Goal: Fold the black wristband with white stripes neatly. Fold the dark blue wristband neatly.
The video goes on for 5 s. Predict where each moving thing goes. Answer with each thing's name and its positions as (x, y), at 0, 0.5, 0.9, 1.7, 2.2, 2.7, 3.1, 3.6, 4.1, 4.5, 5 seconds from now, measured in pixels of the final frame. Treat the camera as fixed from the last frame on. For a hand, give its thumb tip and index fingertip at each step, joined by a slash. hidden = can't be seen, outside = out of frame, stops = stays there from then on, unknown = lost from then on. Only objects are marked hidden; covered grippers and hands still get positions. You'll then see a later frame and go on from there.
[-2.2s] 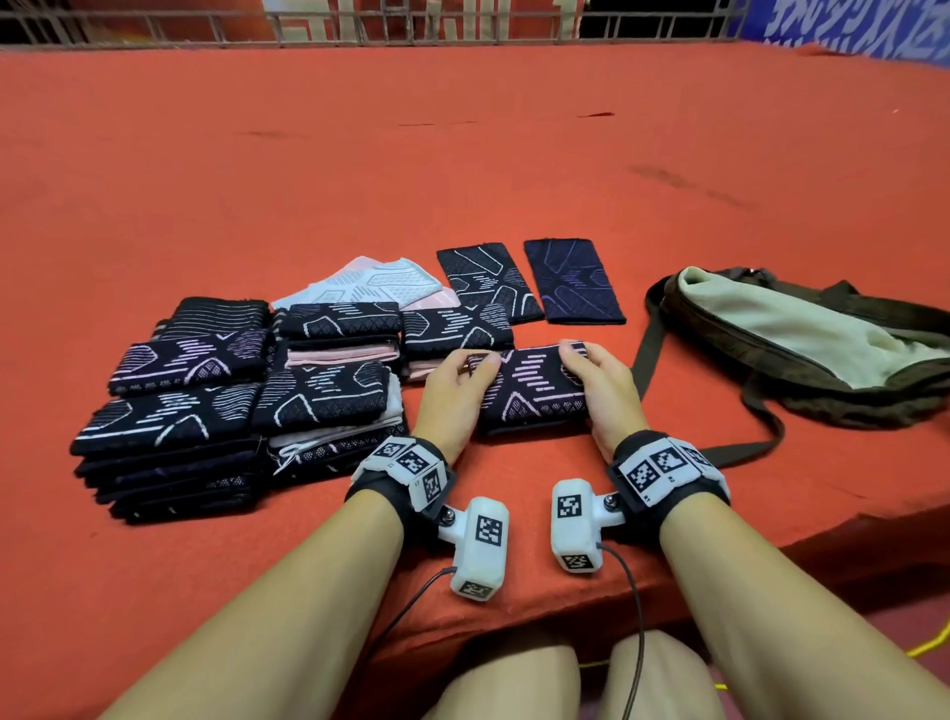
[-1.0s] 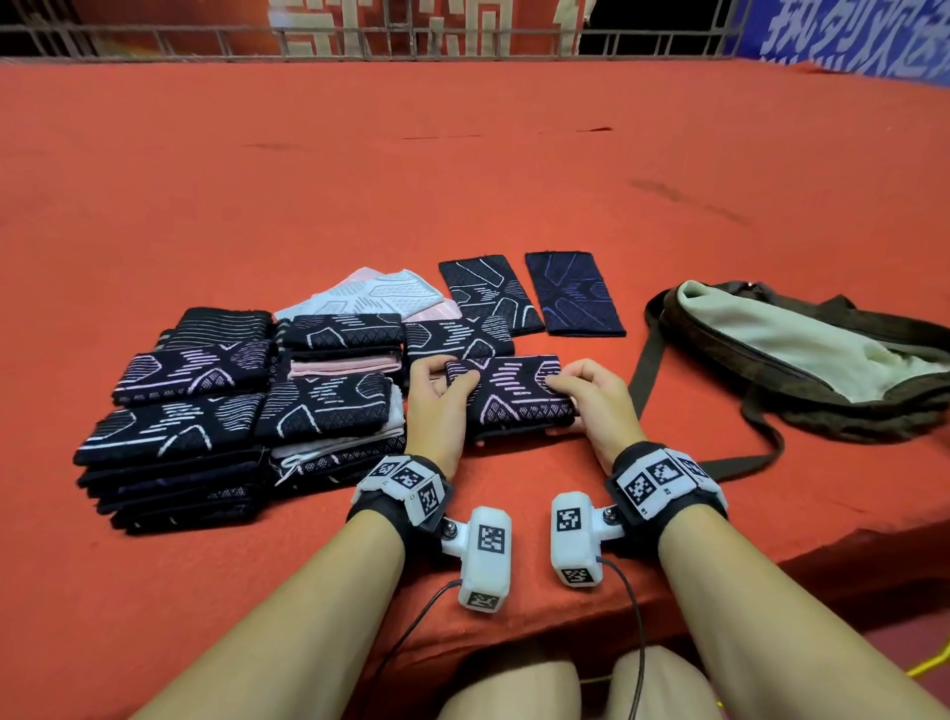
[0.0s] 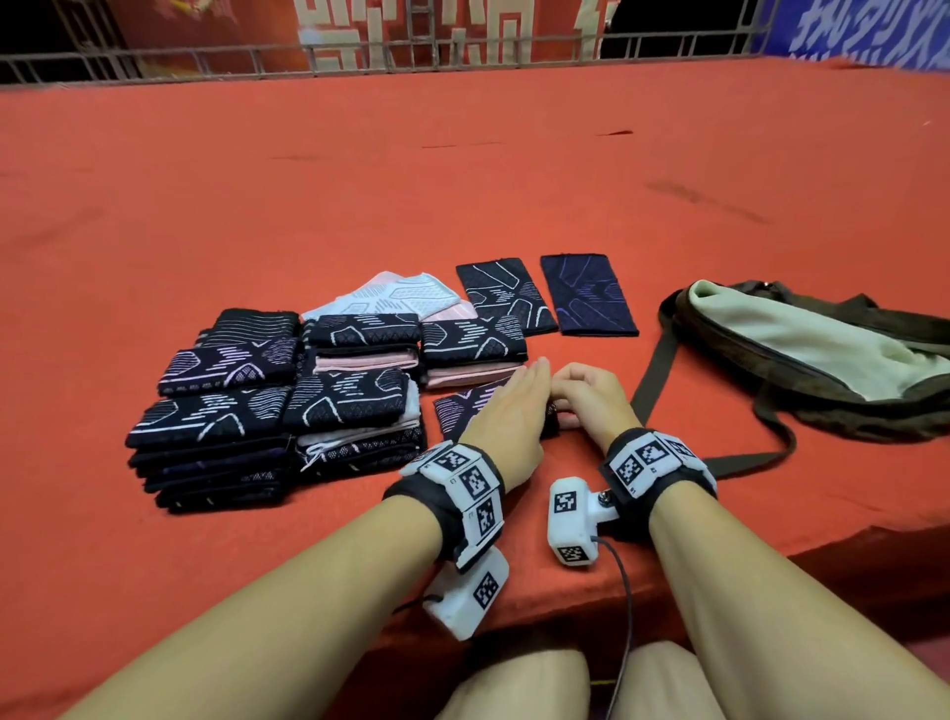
black wristband with pinkish-white stripes: (475, 408) (468, 412) (457, 410) (440, 404) (440, 404) (440, 404) (440, 404) hidden hidden hidden hidden
dark blue wristband: (588, 294) (588, 294) (588, 294) (588, 294) (588, 294) (586, 300) (596, 364) (572, 400) (543, 355) (525, 406) (526, 410)
left hand: (522, 431)/(541, 359) (561, 456)/(529, 389) (555, 428)/(531, 370) (603, 378)/(570, 349) (583, 365)/(564, 350) (584, 381)/(578, 369) (559, 325)/(557, 350) (545, 388)/(548, 384) (511, 357)/(542, 332) (507, 352)/(499, 379) (485, 400)/(505, 367)
right hand: (550, 392)/(549, 392) (548, 375)/(541, 378) (571, 366)/(565, 363) (599, 336)/(592, 321) (585, 353)/(591, 332) (593, 366)/(594, 346) (599, 306)/(604, 351) (585, 353)/(601, 362) (581, 310)/(588, 352) (541, 407)/(538, 401) (545, 375)/(535, 378)

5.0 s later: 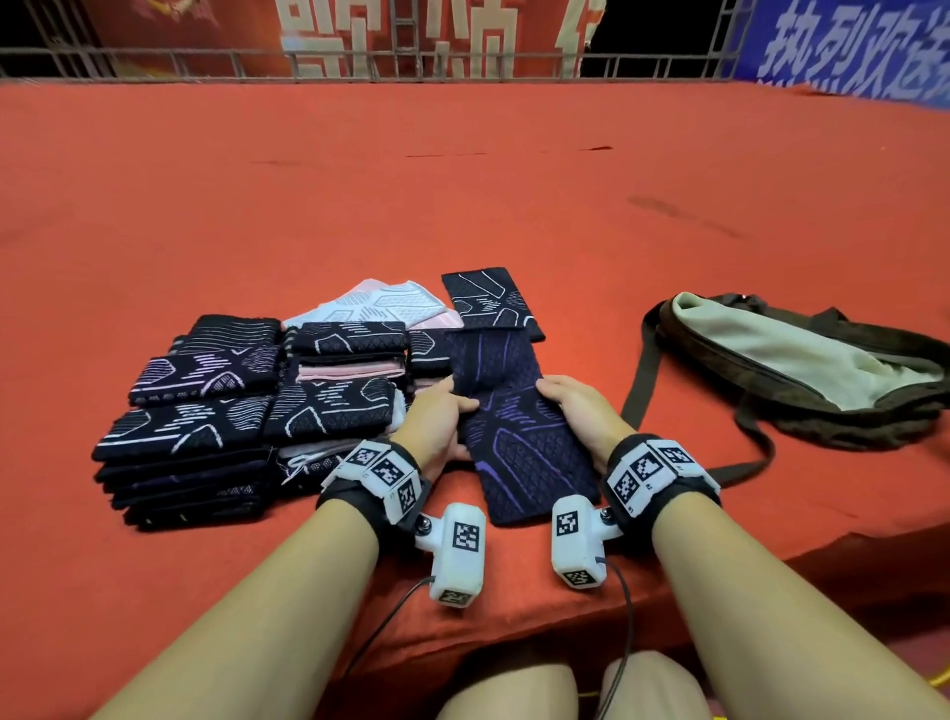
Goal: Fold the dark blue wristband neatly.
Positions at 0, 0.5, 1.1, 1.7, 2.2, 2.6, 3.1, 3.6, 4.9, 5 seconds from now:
dark blue wristband: (515, 420) (515, 419) (523, 421) (533, 443) (533, 438) (513, 435) (521, 432) (526, 431) (515, 418) (518, 416)
left hand: (473, 411)/(494, 377) (441, 343)/(502, 376) (477, 401)/(494, 380) (493, 407)/(494, 389) (498, 389)/(504, 392) (488, 386)/(489, 386) (472, 385)/(486, 382) (496, 401)/(500, 384) (485, 408)/(480, 374) (484, 411)/(479, 381)
right hand: (533, 385)/(524, 388) (543, 400)/(537, 397) (551, 402)/(528, 387) (552, 352)/(534, 377) (543, 365)/(538, 369) (541, 383)/(531, 383) (540, 363)/(523, 379) (539, 376)/(530, 384) (543, 418)/(530, 372) (542, 420)/(531, 370)

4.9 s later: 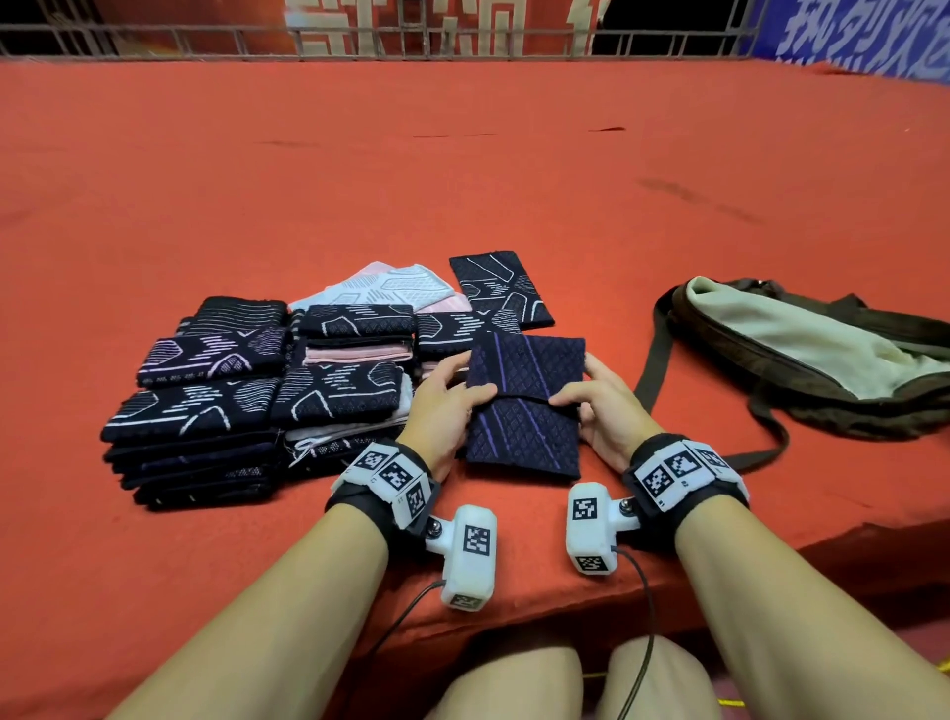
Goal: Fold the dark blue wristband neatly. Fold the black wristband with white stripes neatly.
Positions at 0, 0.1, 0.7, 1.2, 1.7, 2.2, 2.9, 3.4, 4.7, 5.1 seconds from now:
dark blue wristband: (524, 402) (526, 401) (539, 403) (527, 408) (530, 408) (535, 407) (473, 389) (493, 392) (493, 378) (493, 378)
left hand: (493, 392)/(488, 358) (492, 396)/(488, 365) (499, 377)/(502, 363) (498, 395)/(510, 368) (508, 411)/(514, 375) (513, 407)/(523, 379) (455, 388)/(453, 374) (491, 412)/(496, 372) (519, 411)/(490, 377) (507, 405)/(488, 377)
right hand: (552, 403)/(540, 357) (550, 406)/(540, 354) (575, 405)/(555, 363) (543, 395)/(535, 373) (555, 405)/(538, 366) (551, 375)/(549, 357) (497, 383)/(512, 351) (509, 379)/(499, 377) (526, 324)/(525, 324) (530, 319)/(530, 315)

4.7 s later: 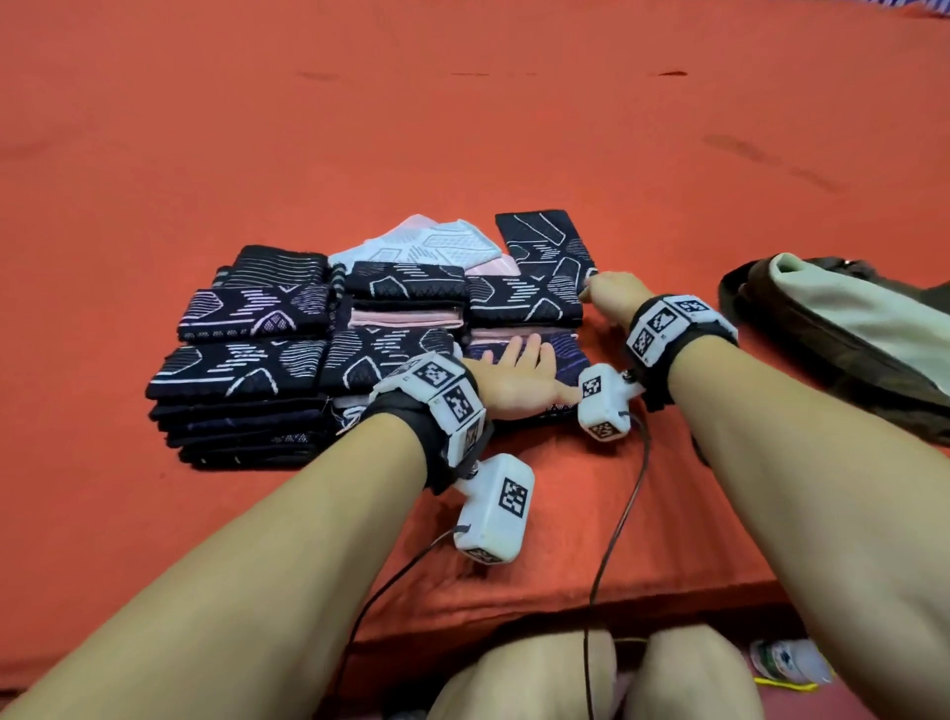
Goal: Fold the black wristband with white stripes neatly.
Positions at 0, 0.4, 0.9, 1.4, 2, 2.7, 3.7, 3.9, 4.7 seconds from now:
black wristband with white stripes: (548, 249) (553, 259) (572, 266) (588, 214) (587, 380) (558, 402) (561, 424) (563, 427) (568, 385)
left hand: (575, 390)/(542, 350) (562, 383)/(539, 350) (563, 379)/(543, 352) (539, 286)/(577, 336) (556, 347)/(569, 343) (521, 347)/(526, 341) (531, 340)/(542, 353) (535, 371)/(550, 340) (547, 357)/(542, 337)
right hand: (582, 294)/(578, 293) (588, 289)/(589, 285) (618, 297)/(621, 307) (680, 165)/(621, 188) (647, 293)/(646, 312) (600, 372)/(585, 352) (632, 410)/(615, 398) (640, 398)/(618, 381) (614, 356)/(602, 343)

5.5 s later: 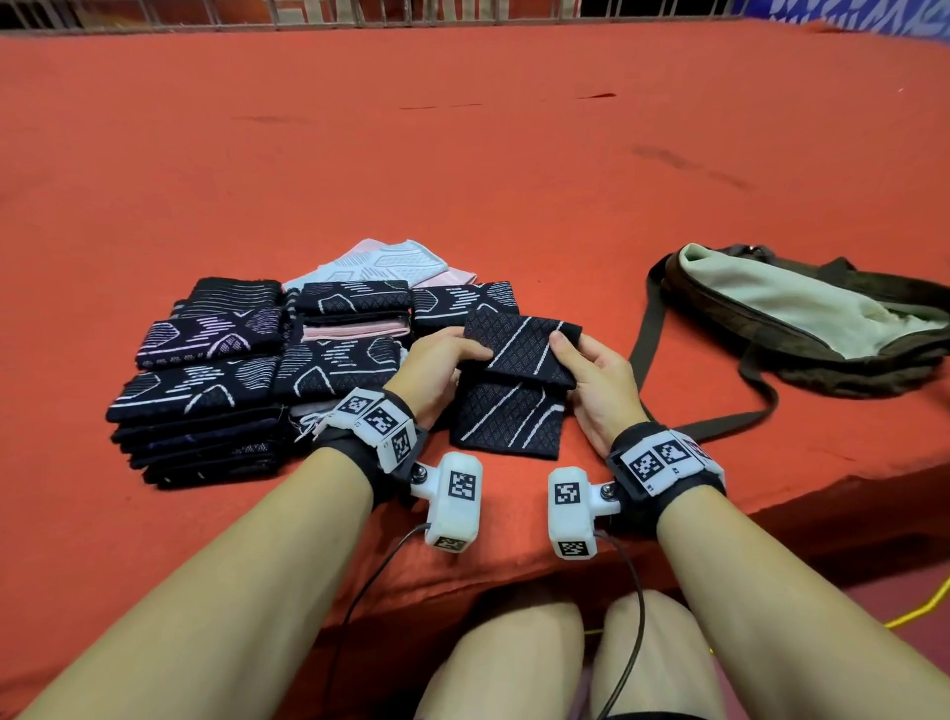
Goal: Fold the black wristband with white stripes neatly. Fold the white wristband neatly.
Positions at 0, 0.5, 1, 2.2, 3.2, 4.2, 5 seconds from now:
black wristband with white stripes: (515, 383) (518, 372) (514, 370) (522, 379) (474, 360) (463, 351) (463, 351)
white wristband: (373, 264) (373, 264) (373, 264) (373, 264) (373, 264) (373, 264) (380, 236)
left hand: (488, 360)/(497, 342) (487, 366)/(487, 330) (479, 369)/(479, 329) (496, 358)/(493, 335) (464, 382)/(467, 341) (393, 186)/(396, 202) (385, 242)/(348, 229)
right hand: (551, 340)/(539, 337) (549, 367)/(547, 333) (549, 386)/(547, 332) (549, 354)/(558, 329) (487, 337)/(476, 334) (452, 240)/(452, 249) (412, 226)/(410, 228)

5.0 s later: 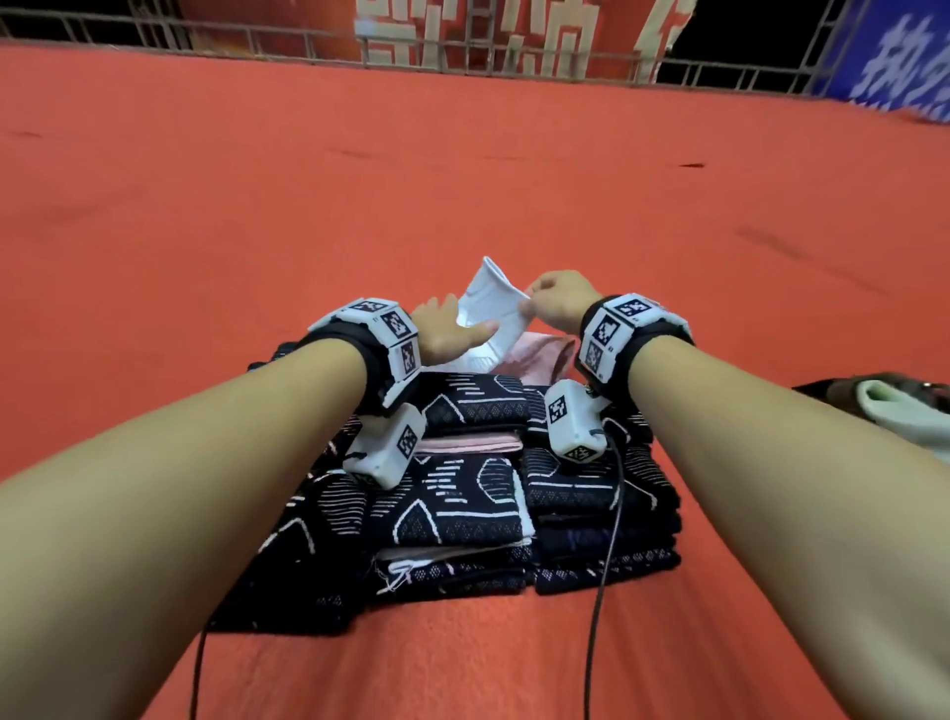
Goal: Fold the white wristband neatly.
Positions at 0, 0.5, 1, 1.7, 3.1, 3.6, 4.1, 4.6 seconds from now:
white wristband: (487, 318) (498, 213) (545, 337) (598, 445) (582, 404) (611, 347) (620, 394) (624, 439)
left hand: (493, 326)/(446, 301) (517, 215)/(479, 175) (483, 279)/(528, 232) (562, 342)/(543, 358) (517, 362)/(550, 296) (510, 362)/(505, 285) (543, 385)/(544, 348) (565, 414)/(556, 405)
right hand: (523, 310)/(520, 311) (562, 95)/(567, 82) (595, 301)/(573, 259) (657, 313)/(619, 301) (640, 390)/(612, 300) (640, 396)/(668, 299) (710, 361)/(666, 314) (661, 417)/(662, 377)

